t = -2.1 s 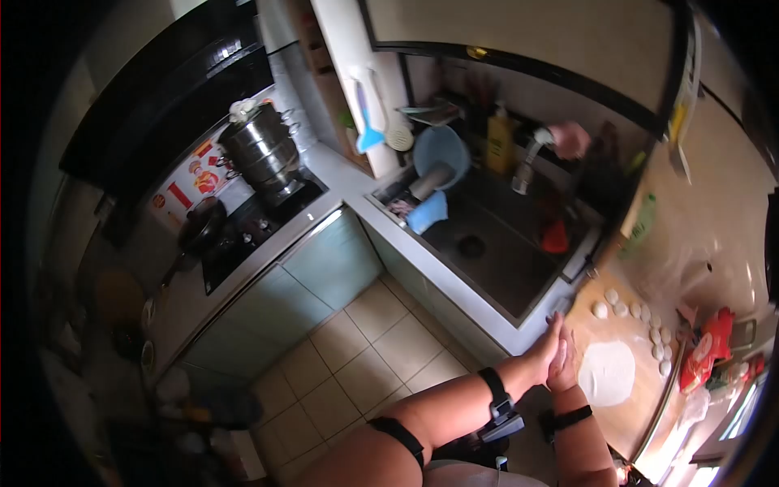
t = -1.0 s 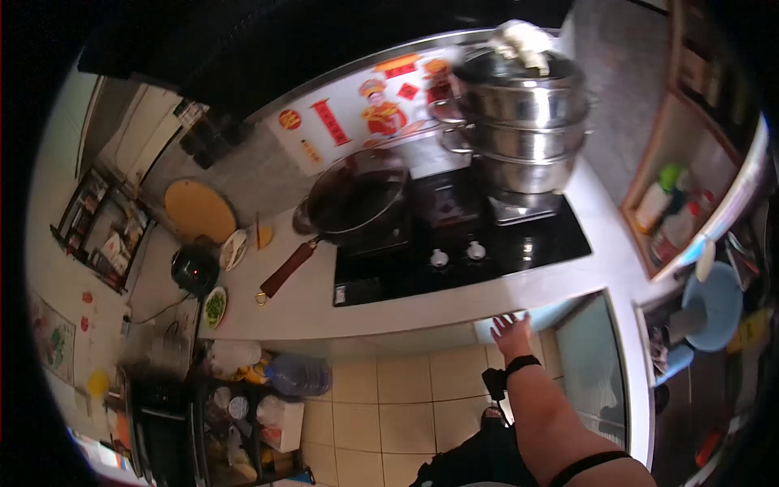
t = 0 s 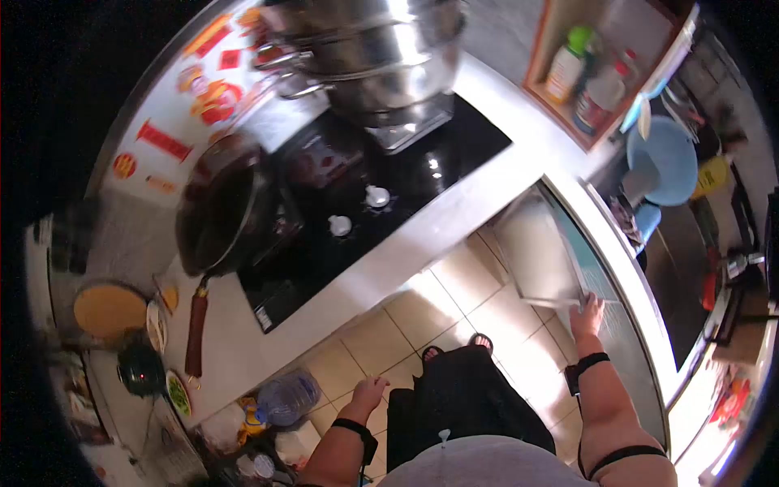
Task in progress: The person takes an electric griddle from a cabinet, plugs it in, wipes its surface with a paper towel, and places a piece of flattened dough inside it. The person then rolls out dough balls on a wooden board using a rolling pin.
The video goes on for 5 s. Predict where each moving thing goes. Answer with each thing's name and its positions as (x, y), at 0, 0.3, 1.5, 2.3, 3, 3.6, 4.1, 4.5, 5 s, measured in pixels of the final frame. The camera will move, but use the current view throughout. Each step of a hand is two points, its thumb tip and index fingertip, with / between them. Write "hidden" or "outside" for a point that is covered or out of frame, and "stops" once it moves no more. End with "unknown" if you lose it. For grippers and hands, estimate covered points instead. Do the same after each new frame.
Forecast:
beige electric griddle: hidden hidden hidden (471, 236) (509, 296) (484, 418) (351, 472) (245, 442) (215, 391)
left hand: (383, 379)/(386, 384) (414, 335)/(419, 335) (415, 250)/(411, 250) (417, 248)/(425, 251) (455, 318)/(470, 330) (443, 446)/(458, 447) outside (243, 481)/(258, 476) (205, 432)/(217, 427)
right hand: (575, 308)/(588, 295) (526, 308)/(536, 290) (458, 203)/(459, 201) (487, 260)/(486, 253) (538, 356)/(544, 335) (527, 486)/(533, 464) outside outside (249, 441)/(245, 431)

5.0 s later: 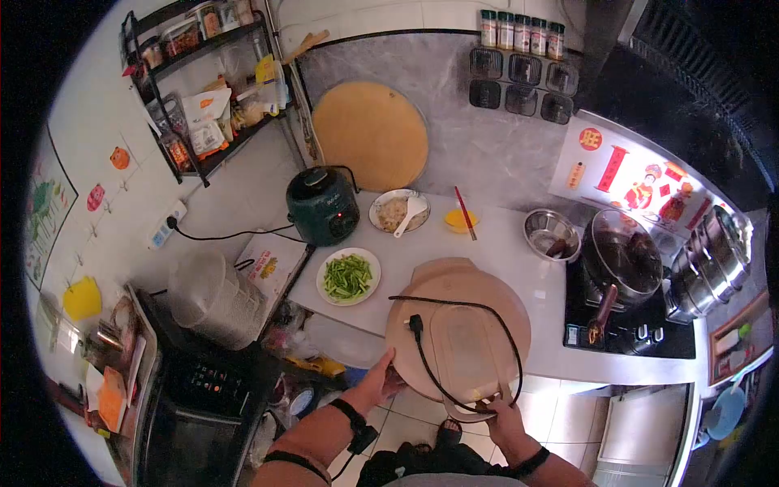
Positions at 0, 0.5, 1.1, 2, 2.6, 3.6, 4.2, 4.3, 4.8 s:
beige electric griddle: (459, 334) (456, 316) (459, 315) (461, 302) stops
black power cord with plug: (493, 409) (493, 409) (493, 409) (493, 409) (473, 371) (426, 392) (430, 397) (429, 398) (435, 405)
small glass bowl of yellow liquid with red chopsticks: (460, 219) (460, 219) (460, 219) (460, 219) (460, 219) (461, 218) (477, 226) (481, 220) (485, 210)
left hand: (391, 350)/(406, 358) (399, 319)/(404, 327) (406, 328)/(405, 340) (404, 301)/(405, 317) (403, 317)/(395, 283) (379, 292)/(388, 306) (379, 286)/(385, 307) (377, 288)/(384, 310) (384, 292)/(388, 308)
right hand: (486, 408)/(489, 397) (482, 371)/(478, 381) (492, 343)/(493, 348) (490, 345)/(494, 343) (458, 303)/(455, 305) (472, 217)/(473, 229) (495, 227)/(498, 229) (501, 220)/(505, 218) (503, 199)/(507, 197)

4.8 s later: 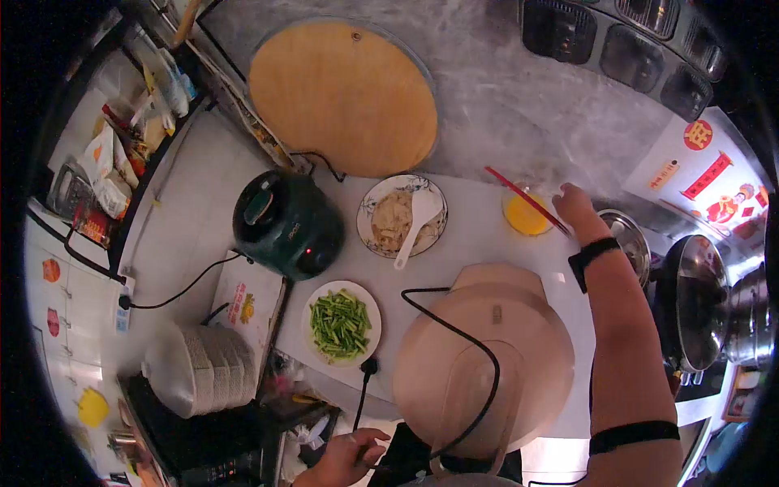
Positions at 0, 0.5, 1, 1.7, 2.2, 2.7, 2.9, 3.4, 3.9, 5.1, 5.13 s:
beige electric griddle: (483, 359) (485, 365) (486, 368) (493, 353) (454, 355) stops
black power cord with plug: (456, 441) (442, 421) (433, 421) (435, 392) (375, 469) (287, 463) (269, 486) (190, 439) (140, 387) (177, 333) (175, 335)
left hand: (377, 441)/(387, 438) (413, 427)/(398, 392) (421, 421)/(404, 384) (430, 394)/(414, 358) (373, 452)/(373, 439) outside (264, 438)/(314, 451) (138, 303)/(144, 301) (61, 306)/(69, 313) (128, 325)/(125, 328) (128, 325)/(125, 328)
right hand: (558, 196)/(562, 191) (588, 350)/(602, 338) (529, 429)/(534, 419) (532, 413)/(542, 402) (394, 479)/(385, 454) (326, 482)/(327, 471) outside/(297, 485) (302, 454)/(299, 444) (241, 326)/(234, 314) (236, 347)/(225, 321) (237, 352)/(226, 328)

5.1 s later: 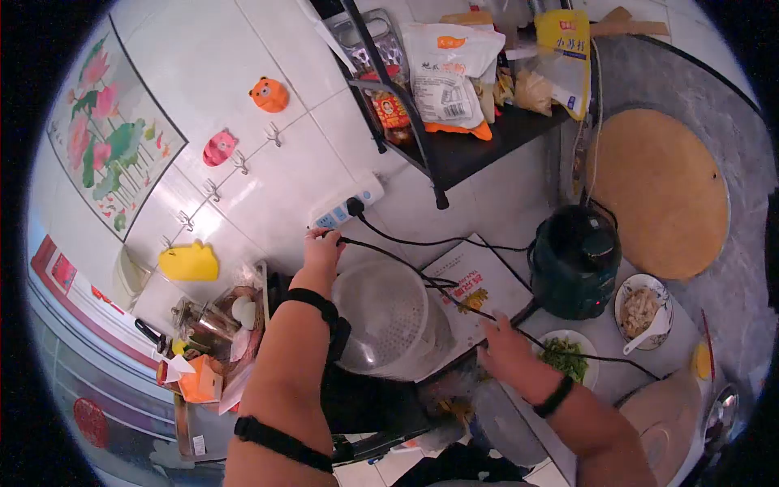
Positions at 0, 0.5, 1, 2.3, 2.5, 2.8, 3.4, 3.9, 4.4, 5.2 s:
black power cord with plug: (463, 304) (498, 324) (489, 319) (479, 305) (480, 306) (482, 309) (479, 312) (480, 308) (480, 306) (507, 318)
left hand: (339, 231)/(327, 230) (333, 237)/(331, 231) (340, 233)/(336, 227) (329, 231)/(313, 226) (331, 233)/(315, 226) (335, 228)/(320, 226) (325, 236)/(316, 227) (329, 232)/(323, 221) (332, 234)/(312, 211) (426, 284)/(400, 271)
right hand: (488, 351)/(491, 322) (699, 428)/(718, 415) outside outside outside outside outside outside outside outside

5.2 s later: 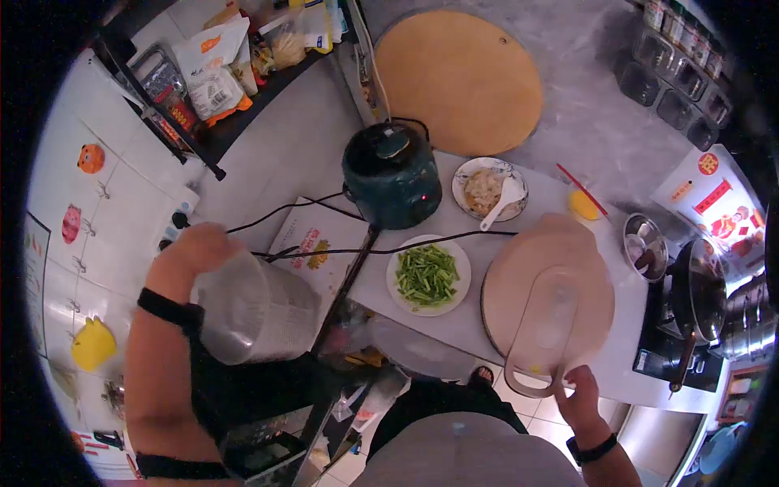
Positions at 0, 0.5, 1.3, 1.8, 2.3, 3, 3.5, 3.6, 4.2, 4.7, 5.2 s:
beige electric griddle: (548, 300) (545, 299) (543, 300) (545, 299) (537, 298) (508, 292) (535, 289) (543, 289) (553, 233) (559, 230) (573, 230)
white plate of chopped green vegetables: (428, 275) (428, 275) (407, 275) stops
left hand: (240, 248)/(220, 249) (397, 305)/(400, 313) (388, 305)/(392, 305) (424, 327)/(424, 338) (553, 391)/(552, 385) (536, 401)/(528, 397) (565, 393)/(565, 381) (605, 352)/(606, 335) (634, 97)/(626, 76) (650, 84)/(638, 69) (634, 355)/(643, 340)
right hand: (558, 382)/(571, 378) (531, 398)/(532, 387) (528, 402)/(524, 386) (528, 400)/(528, 389) (613, 368)/(618, 357) (617, 376)/(617, 367) (625, 392)/(629, 385) (625, 395)/(629, 388) (607, 442)/(611, 437) (599, 477)/(603, 472) outside

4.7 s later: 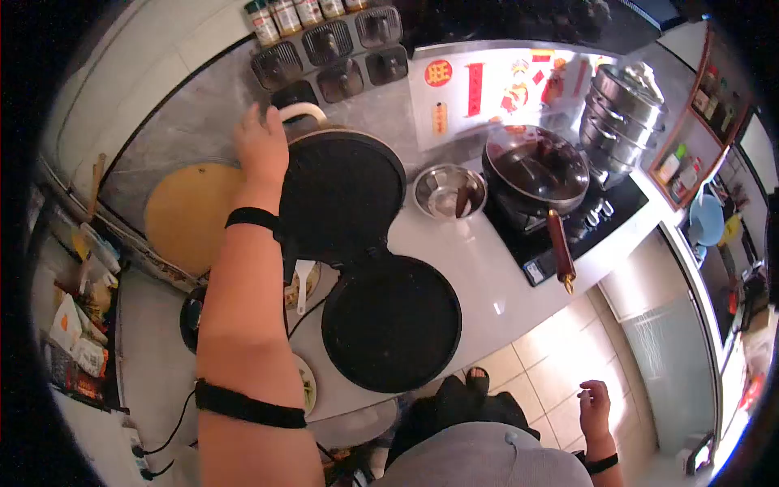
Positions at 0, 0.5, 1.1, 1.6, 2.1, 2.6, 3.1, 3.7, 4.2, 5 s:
left hand: (269, 111)/(259, 107) (439, 331)/(432, 313) (563, 470)/(561, 452) (596, 466)/(593, 456) unknown
right hand: (585, 395)/(584, 389) (586, 427)/(588, 420) outside outside unknown

